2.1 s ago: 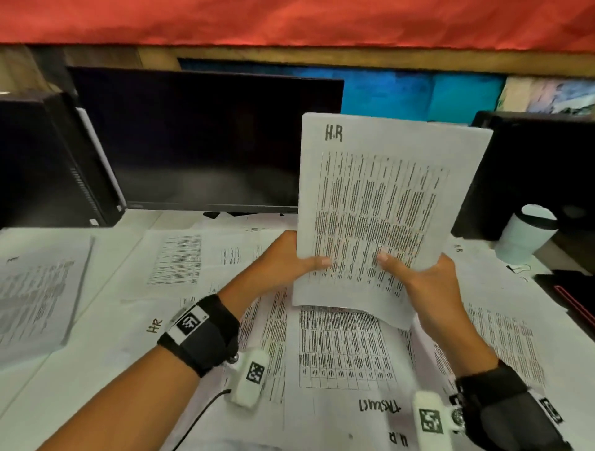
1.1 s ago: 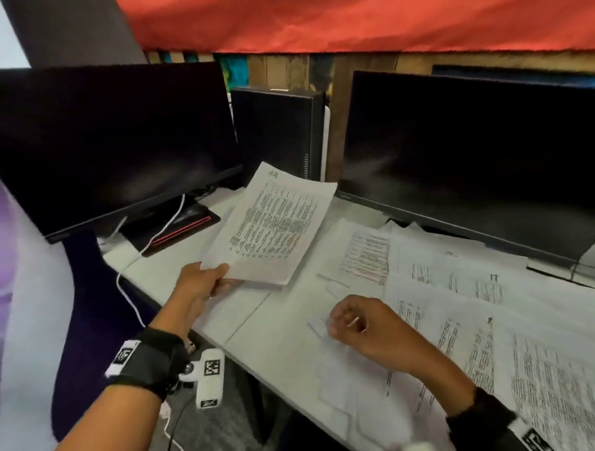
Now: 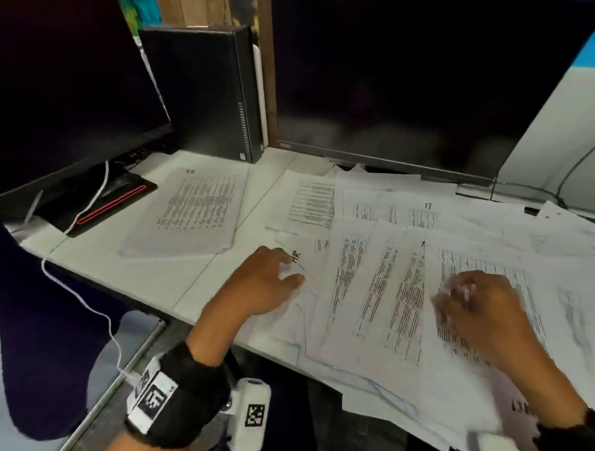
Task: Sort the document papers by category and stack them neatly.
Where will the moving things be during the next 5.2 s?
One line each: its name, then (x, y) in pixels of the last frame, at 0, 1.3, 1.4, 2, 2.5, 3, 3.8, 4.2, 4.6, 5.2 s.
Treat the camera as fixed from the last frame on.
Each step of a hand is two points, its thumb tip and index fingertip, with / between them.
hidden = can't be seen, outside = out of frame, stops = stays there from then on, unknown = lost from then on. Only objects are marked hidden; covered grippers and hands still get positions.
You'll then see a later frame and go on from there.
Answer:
paper stack marked TASKLIST: (483, 302) (406, 313) (405, 311) (525, 352) (480, 339) (491, 327) (464, 325) (455, 282) (464, 187) (442, 239)
left hand: (302, 272)/(290, 257) (395, 324)/(365, 266) (391, 318)/(367, 263) (440, 325)/(416, 276) (464, 363)/(435, 291) (415, 328)/(406, 293) (432, 335)/(424, 307) (430, 288)/(437, 270) (462, 195)/(457, 169) (457, 219)/(430, 181)
right hand: (428, 291)/(447, 289) (439, 301)/(460, 290) (437, 297)/(455, 283) (579, 351)/(593, 348) (526, 348)/(548, 324) (553, 340)/(551, 338) (503, 344)/(530, 310) (532, 290)/(531, 269) (579, 191)/(584, 166) (509, 239)/(513, 208)

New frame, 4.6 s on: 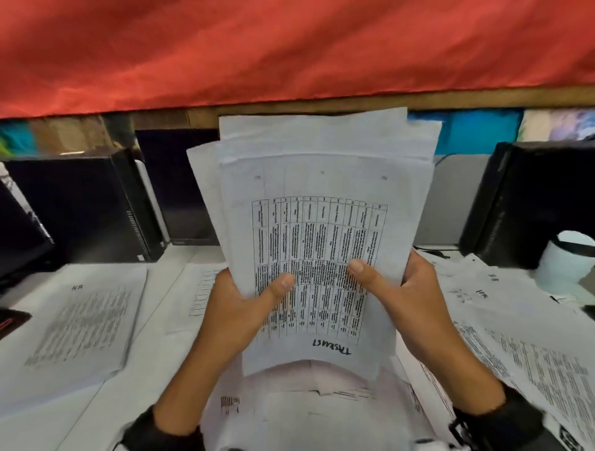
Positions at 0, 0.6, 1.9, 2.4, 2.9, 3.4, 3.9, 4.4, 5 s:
paper stack marked TASKLIST: (316, 260) (310, 305) (55, 334) (184, 291) stops
paper stack marked ADMIN: (488, 358) (488, 358) (488, 358) (488, 358) (488, 358) (494, 373) (552, 381) (562, 377) (499, 345)
left hand: (290, 280)/(281, 261) (293, 299)/(278, 267) (20, 378)/(6, 382) (160, 325)/(141, 310) (351, 338)/(317, 311) (419, 348)/(412, 332) (386, 327)/(388, 313) (365, 308)/(364, 310) (438, 344)/(425, 337)
right hand: (355, 264)/(359, 243) (336, 304)/(340, 275) (203, 392)/(212, 366) (246, 369)/(244, 355) (461, 357)/(475, 348) (495, 371)/(509, 366) (568, 385)/outside (582, 387)/outside (489, 382)/(525, 342)

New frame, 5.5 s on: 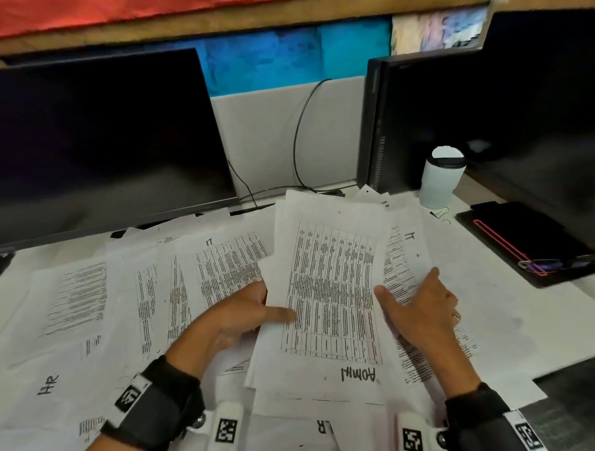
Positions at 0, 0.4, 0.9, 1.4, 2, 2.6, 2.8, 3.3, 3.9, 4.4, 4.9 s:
paper stack marked ADMIN: (331, 294) (328, 305) (328, 292) (317, 299) (303, 315) (322, 306) (320, 304) (279, 284) (271, 287) (177, 210) (192, 211)
left hand: (297, 317)/(297, 298) (297, 286)/(279, 256) (307, 248)/(307, 238) (270, 271)/(263, 278) (259, 273)/(251, 277) (301, 287)/(272, 248) (305, 291)/(266, 246) (261, 275)/(255, 254) (241, 278)/(238, 254) (128, 235)/(118, 206) (145, 230)/(129, 199)
right hand: (376, 285)/(436, 265) (357, 307)/(383, 266) (359, 283)/(388, 262) (351, 293)/(390, 267) (353, 291)/(399, 253) (339, 299)/(382, 270) (343, 296)/(388, 267) (360, 274)/(399, 257) (295, 307)/(321, 268) (256, 324)/(289, 227) (200, 217)/(212, 190)

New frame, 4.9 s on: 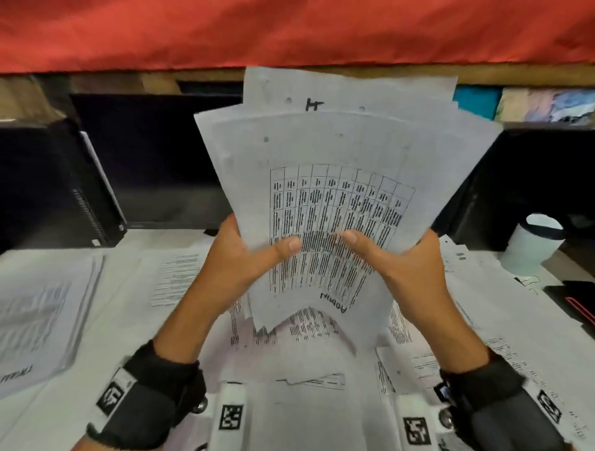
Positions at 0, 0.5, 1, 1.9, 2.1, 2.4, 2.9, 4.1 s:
paper stack marked ADMIN: (330, 232) (314, 257) (300, 289) (229, 310) (245, 327) (266, 324) (279, 324) (334, 313)
left hand: (303, 242)/(287, 212) (280, 253)/(273, 216) (236, 294)/(237, 286) (192, 338)/(202, 328) (205, 335)/(199, 324) (242, 341)/(221, 313) (242, 333)/(213, 311) (241, 346)/(193, 319)
right hand: (348, 241)/(362, 220) (338, 248)/(349, 221) (310, 256)/(314, 254) (309, 302)/(333, 291) (298, 289)/(314, 296) (275, 298)/(291, 285) (291, 296)/(297, 282) (343, 280)/(346, 272)

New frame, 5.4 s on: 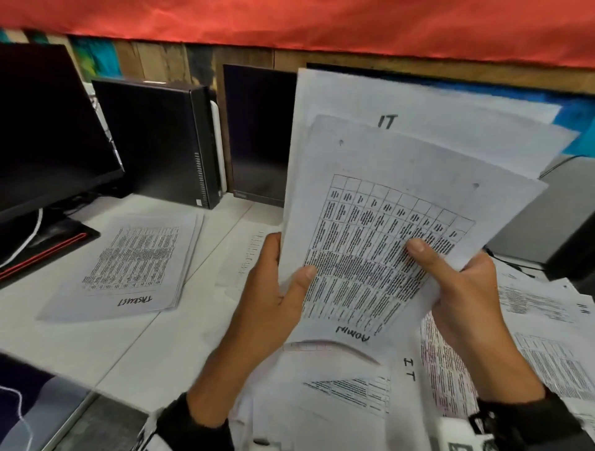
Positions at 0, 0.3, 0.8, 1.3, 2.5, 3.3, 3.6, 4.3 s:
paper stack marked ADMIN: (381, 246) (359, 270) (328, 205) (131, 237) (136, 267) stops
paper stack marked IT: hidden hidden hidden (300, 291) (349, 273) (526, 408) (506, 402) (440, 353)
left hand: (313, 266)/(305, 236) (318, 275)/(301, 239) (238, 281)/(243, 284) (78, 299)/(77, 305) (300, 360)/(268, 333) (352, 367)/(355, 292) (353, 357)/(350, 307) (372, 282)/(371, 271)
right hand: (411, 253)/(417, 228) (378, 277)/(393, 236) (343, 204)/(352, 186) (265, 272)/(267, 284) (379, 264)/(382, 267) outside/(587, 427) (567, 421)/(564, 425) (547, 400)/(543, 391)

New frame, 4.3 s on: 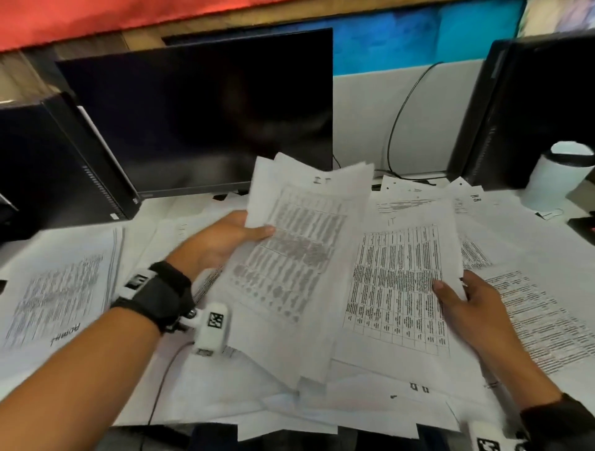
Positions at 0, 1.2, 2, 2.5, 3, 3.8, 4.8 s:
paper stack marked IT: (349, 274) (302, 278) (297, 280) (364, 289) (397, 279) (422, 277) (500, 306)
left hand: (274, 234)/(278, 225) (212, 296)/(188, 288) (260, 309)/(260, 288) (282, 318)/(278, 254) (244, 242)/(256, 226) (397, 288)/(390, 276) (468, 298)/(440, 262)
right hand: (436, 280)/(435, 275) (339, 278)/(341, 283) (330, 282)/(339, 270) (402, 298)/(399, 291) (431, 289)/(435, 284) (481, 282)/(478, 268) (559, 345)/(580, 343)

